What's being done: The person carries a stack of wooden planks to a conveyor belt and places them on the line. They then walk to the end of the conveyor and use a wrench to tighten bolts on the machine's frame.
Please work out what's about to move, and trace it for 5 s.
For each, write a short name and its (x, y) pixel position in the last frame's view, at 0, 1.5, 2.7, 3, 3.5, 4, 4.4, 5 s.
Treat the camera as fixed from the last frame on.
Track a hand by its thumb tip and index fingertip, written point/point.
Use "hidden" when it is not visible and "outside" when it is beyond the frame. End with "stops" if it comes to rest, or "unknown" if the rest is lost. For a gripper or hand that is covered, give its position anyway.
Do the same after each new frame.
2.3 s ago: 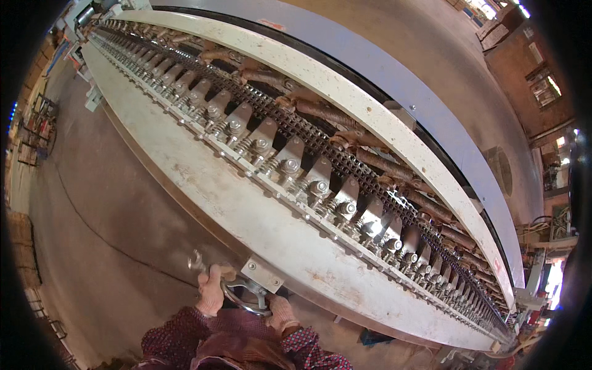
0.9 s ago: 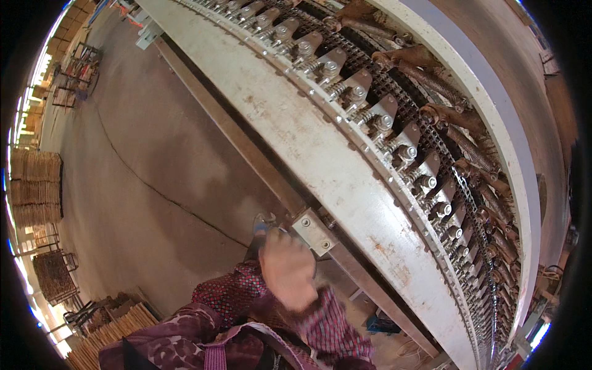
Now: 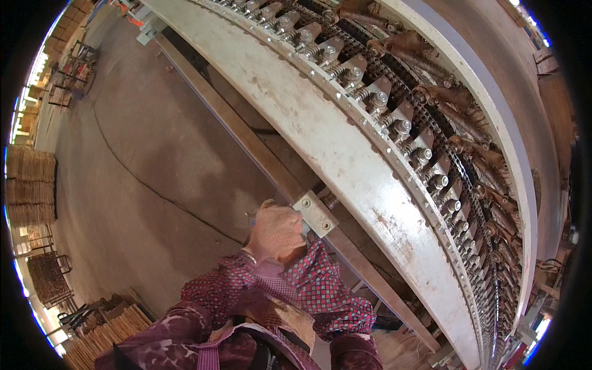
silver open-end wrench: hidden (256, 209) hidden hidden (255, 216) (263, 221) stops
left hand: (265, 212)/(272, 213) (280, 217)/(291, 220) (284, 222)/(292, 222) (286, 225)/(295, 224) (280, 223)/(289, 221) (281, 222)/(288, 220) (280, 224)/(287, 221) (284, 229)/(291, 225)
right hand: (275, 214)/(283, 208) (281, 248)/(285, 227) (272, 221)/(288, 219) (269, 228)/(272, 218) (281, 246)/(278, 228) (289, 254)/(293, 234) (282, 243)/(291, 238) (267, 230)/(283, 235)

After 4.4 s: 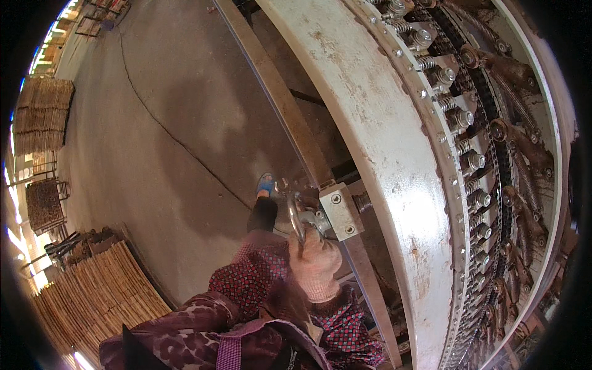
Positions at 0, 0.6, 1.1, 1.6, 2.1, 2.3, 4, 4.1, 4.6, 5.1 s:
silver open-end wrench: (282, 191) (282, 193) (282, 195) (282, 193) (269, 184) hidden (239, 183) (239, 189) (250, 190) (255, 187)
left hand: (296, 206)/(304, 204) (299, 213)/(307, 209) (297, 218)/(305, 212) (285, 204)/(293, 194) (291, 193)/(290, 186) (289, 185)/(301, 188) (257, 177)/(265, 177) (261, 183)/(266, 178) (273, 187)/(278, 185) (286, 196)/(284, 187)
right hand: (296, 235)/(307, 233) (282, 214)/(298, 225) (293, 238)/(302, 235) (296, 250)/(315, 234) (299, 242)/(304, 244) (284, 240)/(300, 250) (307, 242)/(313, 242) (304, 239)/(314, 244) (290, 245)/(301, 232) (291, 254)/(296, 238)

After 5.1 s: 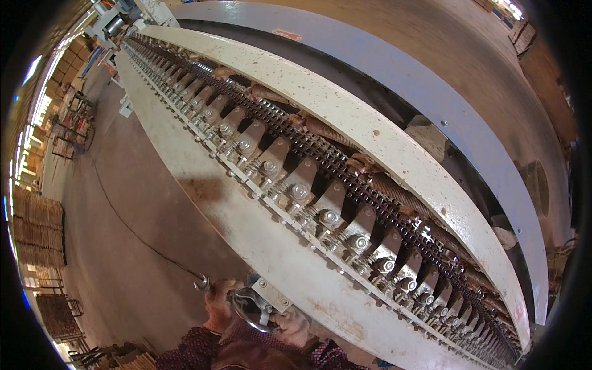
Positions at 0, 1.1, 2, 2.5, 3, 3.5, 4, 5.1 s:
silver open-end wrench: (209, 289) (173, 266) (138, 173) (138, 146) (135, 150) (134, 154) (139, 147) (141, 148)
left hand: (232, 290)/(232, 283) (168, 252)/(189, 251) (115, 130)/(116, 126) (144, 93)/(148, 87) (154, 99)/(161, 96) (148, 96)/(153, 91) (116, 109)/(121, 106) (122, 124)/(125, 123)
right hand: (264, 329)/(265, 317) (164, 289)/(167, 269) (133, 188)/(138, 189) (129, 155)/(133, 162) (126, 159)/(129, 161) (125, 161)/(128, 163) (130, 154)/(132, 158) (135, 153)/(137, 159)

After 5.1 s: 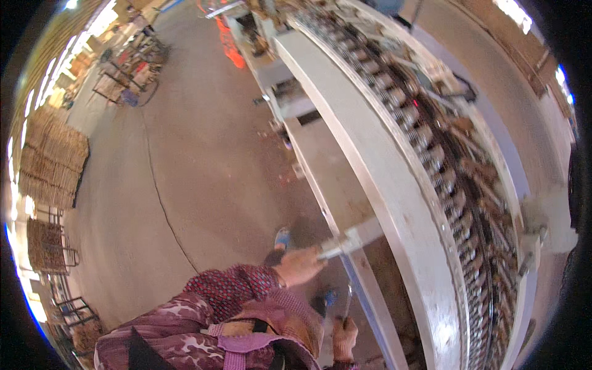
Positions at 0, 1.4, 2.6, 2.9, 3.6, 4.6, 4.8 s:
silver open-end wrench: (347, 310) (293, 156) (262, 185) (275, 234) (296, 313) (306, 314) (325, 368)
left hand: (321, 267)/(320, 259) (269, 103)/(270, 108) (269, 109)/(270, 106) (267, 105)/(268, 103) (271, 102)/(269, 101) (304, 283)/(307, 282) (313, 356)/(315, 355)
right hand: (338, 319)/(338, 323) (293, 191)/(294, 193) (252, 216)/(255, 214) (261, 254)/(264, 250) (279, 314)/(281, 311) (276, 309)/(278, 307) (290, 342)/(294, 340)

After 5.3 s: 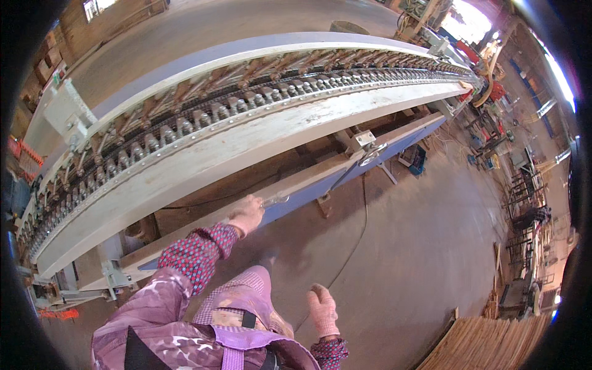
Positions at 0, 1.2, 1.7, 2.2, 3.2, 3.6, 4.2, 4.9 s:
silver open-end wrench: (265, 203) (322, 147) hidden hidden hidden hidden hidden hidden
chrome handwheel: (372, 154) (376, 151) (376, 158) (373, 160) (374, 170) (375, 167) stops
left hand: (263, 211)/(260, 206) (376, 163)/(370, 158) (369, 168)/(368, 169) (362, 168)/(361, 168) (354, 175)/(357, 179) (372, 171)/(370, 171) (377, 169)/(375, 169) (361, 177)/(366, 175)
right hand: (310, 293)/(314, 286) (367, 165)/(362, 167) (359, 166)/(352, 170) (368, 172)/(370, 176) (372, 183)/(367, 184) (377, 188)/(367, 188) (376, 182)/(367, 183) (381, 188)/(368, 185)

